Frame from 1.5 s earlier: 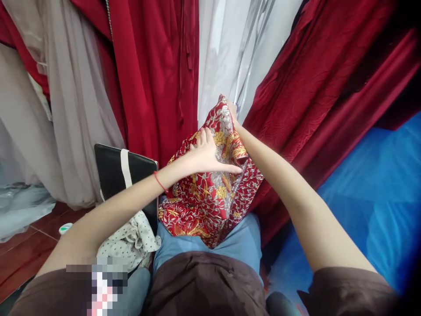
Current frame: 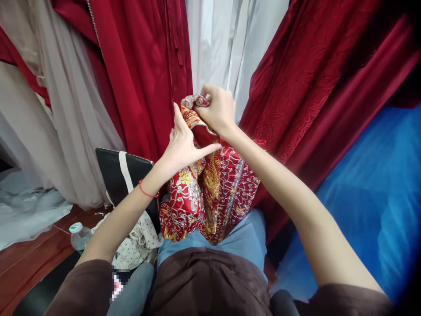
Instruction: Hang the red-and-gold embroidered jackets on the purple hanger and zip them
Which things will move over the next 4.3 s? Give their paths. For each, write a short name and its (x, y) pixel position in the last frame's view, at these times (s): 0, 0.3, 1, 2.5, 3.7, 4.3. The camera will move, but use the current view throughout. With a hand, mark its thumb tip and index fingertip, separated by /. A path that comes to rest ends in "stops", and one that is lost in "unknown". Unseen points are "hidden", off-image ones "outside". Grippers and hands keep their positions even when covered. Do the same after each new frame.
red-and-gold embroidered jacket: (191, 180) (197, 176) (196, 191) (167, 185) (170, 176) (170, 187)
red embroidered skirt: (236, 189) (236, 189) (236, 189) (222, 187) stops
right hand: (196, 104)/(198, 104) (215, 110)/(216, 108) (215, 129)/(215, 127) (193, 143)/(196, 148) (235, 125)/(232, 126) (237, 132)/(232, 139)

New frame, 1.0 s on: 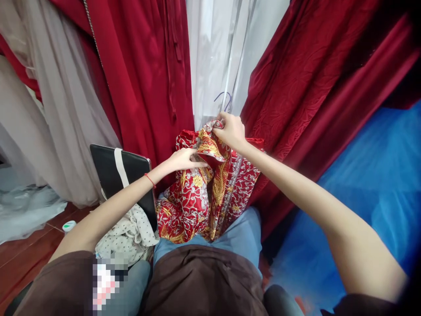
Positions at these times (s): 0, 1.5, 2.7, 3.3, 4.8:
red-and-gold embroidered jacket: (194, 189) (165, 182) (168, 173) (167, 184) (170, 166)
red embroidered skirt: (237, 184) (219, 185) (216, 187) stops
purple hanger: (226, 107) (226, 107) (226, 119) stops
left hand: (211, 168)/(202, 164) (142, 121)/(143, 125) (188, 123)/(184, 124) (209, 129)/(207, 131) (214, 128)/(214, 129)
right hand: (214, 127)/(214, 124) (191, 141)/(194, 146) (234, 123)/(230, 124) (236, 130)/(231, 137) (216, 141)/(229, 142)

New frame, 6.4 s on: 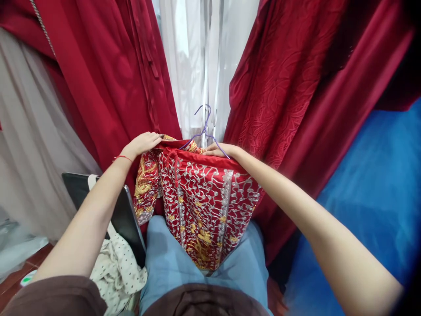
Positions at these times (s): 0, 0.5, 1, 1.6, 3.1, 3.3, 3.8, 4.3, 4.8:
red-and-gold embroidered jacket: (147, 183) (154, 192) (147, 178) (153, 187) (155, 198) (156, 193) (156, 188) (154, 185) (157, 190)
left hand: (159, 141)/(164, 140) (161, 146)/(161, 149) unknown
right hand: (204, 156)/(203, 160) (204, 160)/(202, 161) (206, 159)/(204, 161) (203, 161)/(202, 162) (224, 162)/(220, 164) (224, 160)/(221, 162) (229, 155)/(225, 158) stops

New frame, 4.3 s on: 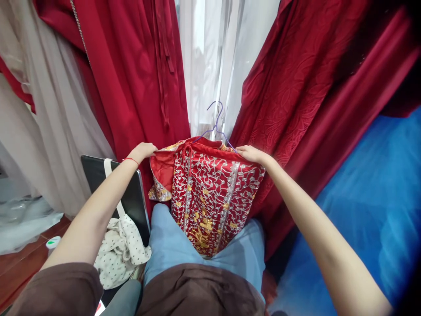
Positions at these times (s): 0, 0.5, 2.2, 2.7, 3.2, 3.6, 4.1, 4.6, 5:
red-and-gold embroidered jacket: (163, 174) (166, 178) (188, 171) (187, 167) (187, 166) (186, 168) (185, 165) (186, 166) (189, 167)
left hand: (153, 152)/(153, 154) (180, 140)/(176, 147) (233, 139)/(230, 141) (234, 141)/(230, 142) (237, 143)/(231, 143) (238, 140)/(232, 143) (242, 144)/(232, 145) (238, 144)/(238, 139) (232, 133)/(237, 135)
right hand: (237, 151)/(231, 154) (238, 151)/(233, 155) (233, 146)/(235, 145) unknown

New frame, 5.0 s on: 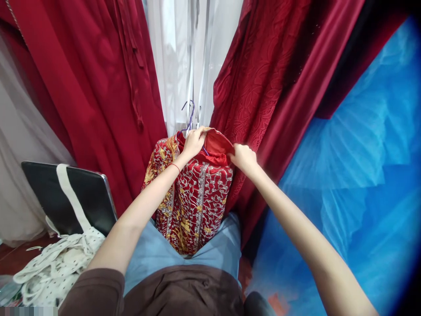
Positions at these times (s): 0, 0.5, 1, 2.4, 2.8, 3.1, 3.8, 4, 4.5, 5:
red-and-gold embroidered jacket: (164, 167) (165, 169) (206, 177) (194, 182) (193, 182) (190, 187) (188, 183) (184, 182) (178, 185) (174, 177)
left hand: (205, 131)/(210, 133) (216, 159)/(212, 140) (200, 142)/(201, 137) (205, 140)/(199, 136) (204, 141)/(199, 137) (205, 140)/(199, 135) (194, 143)/(196, 132) (177, 143)/(172, 131) (176, 138)/(172, 139) (170, 127)/(169, 134)
right hand: (230, 150)/(231, 147) (230, 148)/(231, 155) (207, 192)/(204, 190) (193, 203)/(202, 203) (213, 211)/(216, 212) (221, 217)/(223, 219) (203, 207)/(205, 210) (200, 164)/(210, 162) (209, 144)/(210, 144) (212, 135)/(213, 138)

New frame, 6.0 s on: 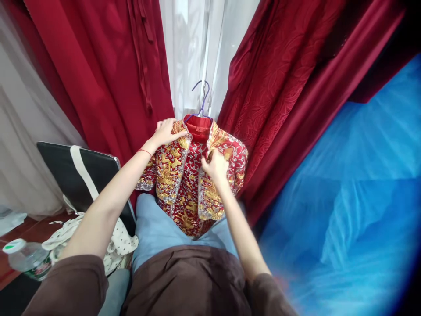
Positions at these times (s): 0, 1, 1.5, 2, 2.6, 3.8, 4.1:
red-and-gold embroidered jacket: (194, 171) (190, 166) (192, 166) (192, 162) (193, 163) (196, 161) (196, 161)
left hand: (185, 132)/(180, 125) (190, 133)/(180, 133) (183, 187)/(183, 187) (177, 204)/(174, 205) (187, 207)/(185, 207) (191, 209)/(191, 211) (190, 208)/(190, 209)
right hand: (205, 156)/(212, 154) (192, 161)/(192, 162) (195, 196)/(196, 201) (193, 204)/(195, 207) (190, 208)/(197, 215) (191, 210)/(196, 217) (191, 211)/(192, 214)

